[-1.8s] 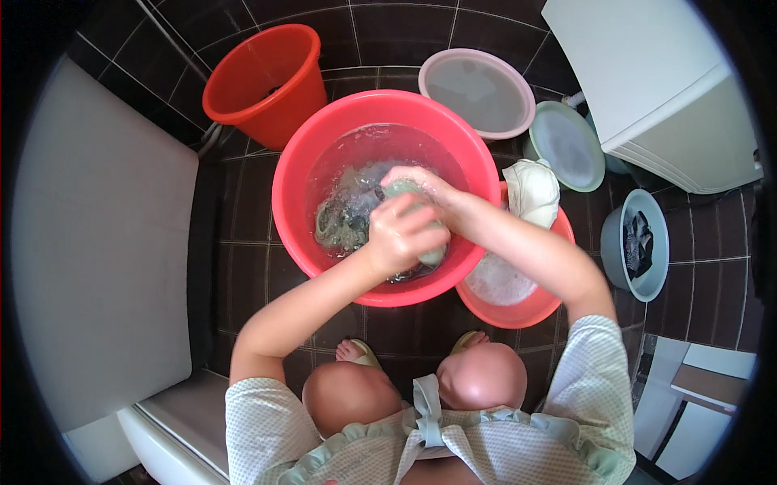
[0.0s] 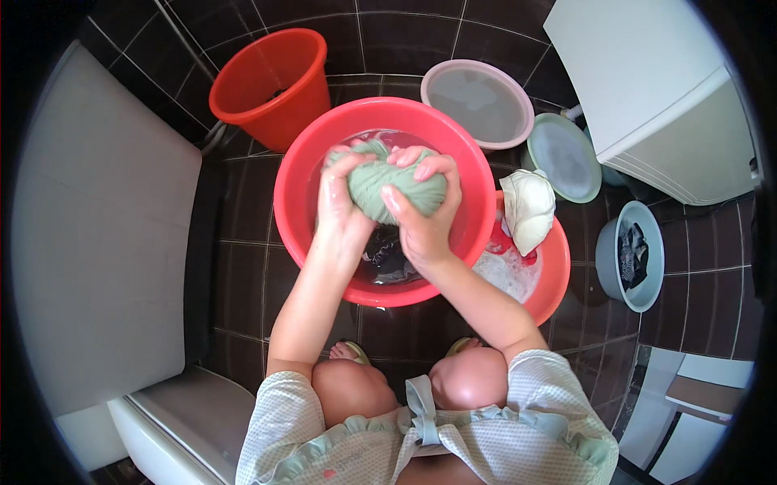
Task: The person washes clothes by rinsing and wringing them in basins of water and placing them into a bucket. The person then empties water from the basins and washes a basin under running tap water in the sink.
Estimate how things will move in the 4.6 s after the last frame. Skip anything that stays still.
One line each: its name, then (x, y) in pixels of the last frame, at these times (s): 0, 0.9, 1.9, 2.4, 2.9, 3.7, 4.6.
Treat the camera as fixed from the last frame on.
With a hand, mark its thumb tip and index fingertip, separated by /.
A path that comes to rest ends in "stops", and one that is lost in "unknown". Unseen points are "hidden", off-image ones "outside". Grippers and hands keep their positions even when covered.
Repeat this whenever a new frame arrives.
light green garment: (391, 184) (424, 226) (318, 141) (244, 57) (266, 93) hidden hidden
black shorts: (386, 250) (386, 250) (386, 250) (386, 250) (386, 250) (388, 241) (454, 222)
left hand: (366, 167)/(353, 158) (429, 289)/(442, 279) (303, 171)/(290, 133) (213, 63)/(181, 85) (310, 141)/(307, 113) (358, 219)/(370, 197) (360, 206)/(367, 184)
right hand: (376, 200)/(406, 183) (396, 192)/(409, 205) (336, 129)/(339, 120) (301, 3)/(299, 29) (373, 125)/(365, 127) (420, 216)/(415, 204) (478, 46)/(482, 42)

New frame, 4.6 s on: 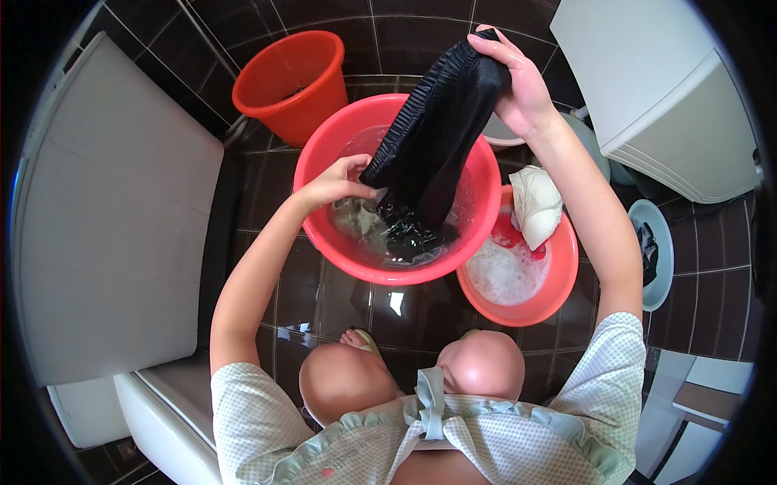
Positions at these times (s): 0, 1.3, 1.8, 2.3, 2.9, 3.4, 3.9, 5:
black shorts: (431, 139) (415, 208) (403, 165) (398, 213) (390, 208) (385, 143) (397, 155) (390, 173)
left hand: (373, 190)/(379, 170) (380, 244)/(384, 231) (369, 159)/(374, 158) (378, 217)/(381, 209) (394, 143)/(406, 153) (366, 90)/(379, 89) (361, 203)/(360, 154) (360, 148)/(385, 137)
right hand: (473, 41)/(477, 38) (441, 243)/(438, 230) (452, 135)/(441, 129) (418, 212)/(415, 203) (393, 188)/(392, 175) (396, 186)/(390, 158) (395, 141)/(394, 94) (387, 165)/(387, 131)

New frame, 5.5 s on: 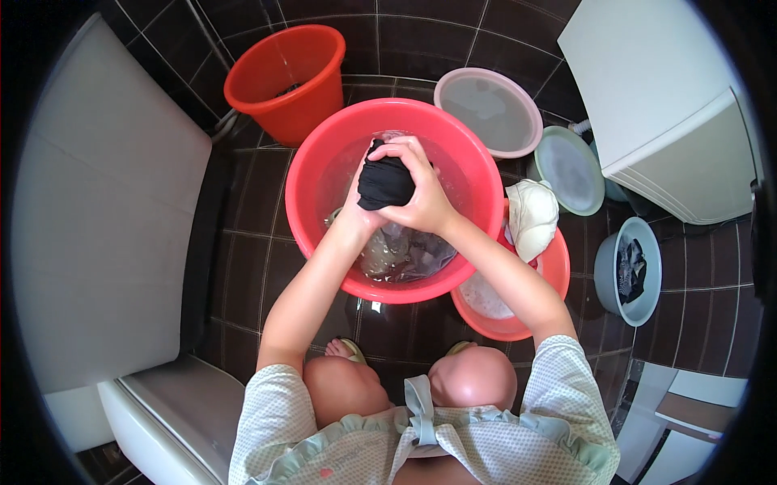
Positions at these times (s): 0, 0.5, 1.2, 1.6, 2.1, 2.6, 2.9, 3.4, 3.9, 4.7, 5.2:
black shorts: (385, 179) (396, 157) (409, 210) (413, 239) (394, 185) (349, 157) (295, 59) (287, 88) stops
olive green shorts: (382, 251) (382, 251) (382, 251) (382, 251) (382, 251) (382, 251) (382, 251) (382, 251) (366, 232) (337, 188) (396, 187)
left hand: (375, 149)/(398, 145) (386, 144)/(382, 142) (423, 227)/(431, 224) (421, 280)/(436, 270) (389, 167)/(378, 143) (326, 143)/(309, 129) (263, 50)/(242, 56) (311, 116)/(320, 108) (346, 232)/(350, 218) (283, 128)/(319, 112) (263, 135)/(257, 117)
right hand: (375, 199)/(379, 160) (413, 134)/(410, 137) (403, 172)/(396, 186) (389, 220)/(397, 227) (404, 170)/(382, 196) (360, 127)/(353, 139) (316, 33)/(314, 50) (353, 112)/(346, 120) (402, 240)/(408, 223) (408, 225)/(406, 207) (505, 113)/(492, 76)

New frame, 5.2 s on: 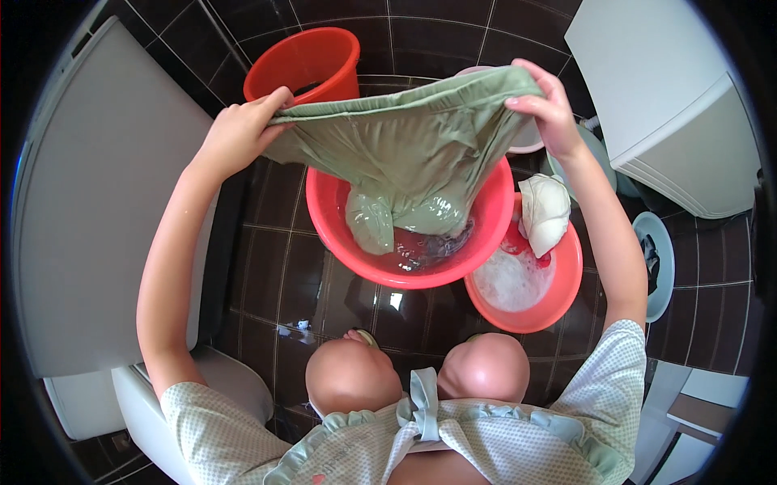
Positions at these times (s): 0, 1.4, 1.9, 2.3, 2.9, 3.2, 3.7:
olive green shorts: (407, 152) (428, 159) (411, 204) (408, 211) (418, 176) (412, 142) (393, 164)
left hand: (289, 126)/(283, 111) (382, 148)/(371, 143) (391, 217)/(388, 206) (402, 210)/(403, 212) (387, 147)/(402, 138) (379, 116)/(402, 103) (336, 172)/(347, 165)
right hand: (511, 104)/(499, 70) (486, 115)/(483, 114) (448, 214)/(441, 206) (424, 204)/(428, 201) (440, 172)/(427, 138) (397, 201)/(400, 151) (431, 161)/(430, 106)

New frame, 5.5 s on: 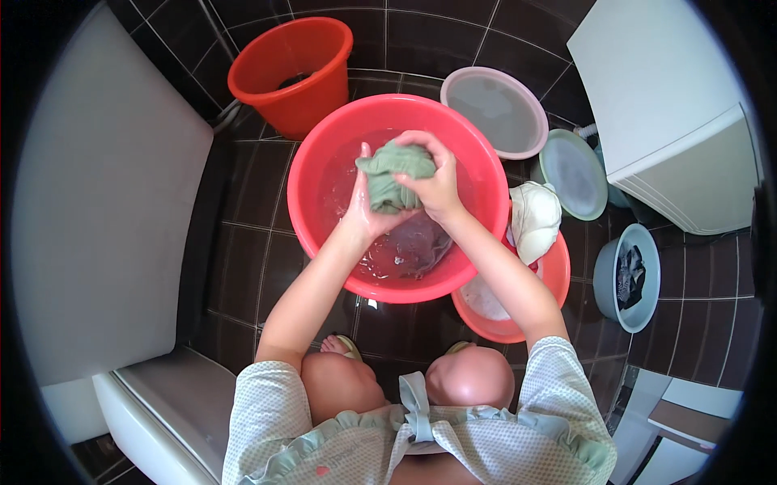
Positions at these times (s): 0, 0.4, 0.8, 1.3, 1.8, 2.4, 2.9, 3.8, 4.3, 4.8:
olive green shorts: (396, 176) (395, 177) (394, 164) (389, 173) (404, 199) (377, 174) (392, 169) (403, 170) (414, 209) (426, 232)
left hand: (357, 145)/(408, 148) (371, 156)/(384, 150) (381, 159)/(370, 147) (362, 157)/(381, 152) (403, 185)/(380, 184) (371, 143)/(398, 144) (373, 154)/(374, 147) (382, 159)/(385, 148) (427, 255)/(437, 248) (431, 279)/(444, 271)
right hand: (392, 178)/(400, 145) (371, 200)/(385, 171) (401, 153)/(410, 151) (387, 162)/(399, 145) (412, 182)/(421, 182) (371, 200)/(386, 142) (388, 161)/(405, 149) (408, 150)/(411, 143) (406, 179)/(400, 196) (412, 199)/(413, 220)

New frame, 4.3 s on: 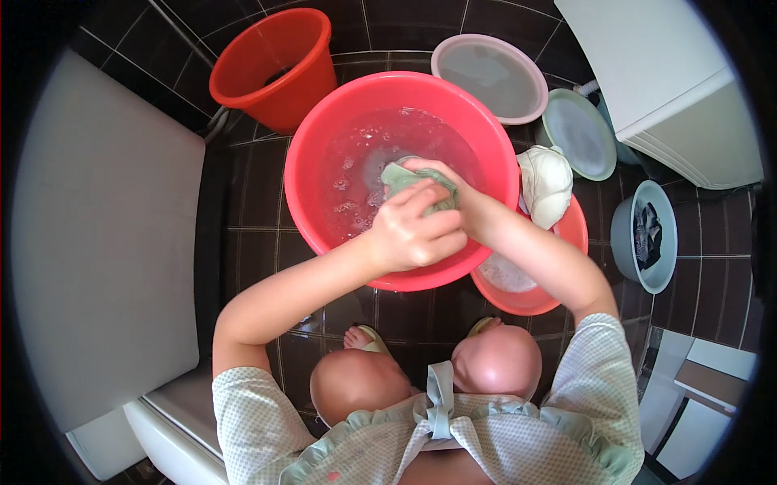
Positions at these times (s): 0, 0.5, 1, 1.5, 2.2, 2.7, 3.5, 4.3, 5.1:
olive green shorts: (421, 189) (437, 212) (422, 182) (364, 154) (274, 73) (274, 73) (274, 73) hidden hidden
gray shirt: (382, 176) (382, 176) (382, 176) (382, 176) (382, 176) (405, 194) (395, 194) (380, 152) (392, 135)
left hand: (440, 239)/(449, 231) (447, 262)/(460, 254) (441, 228)/(454, 217) (342, 196)/(351, 150) (273, 95)/(279, 85) (401, 226)/(401, 190) (322, 83)/(340, 79) (202, 64)/(219, 51) (266, 60)/(283, 53)
right hand: (408, 161)/(404, 179) (417, 181)/(422, 202) (433, 163)/(413, 181) (373, 128)/(356, 147) (322, 63)/(321, 68) (429, 231)/(436, 206) (459, 171)/(456, 160) (471, 12)/(451, 5) (490, 63)/(473, 53)

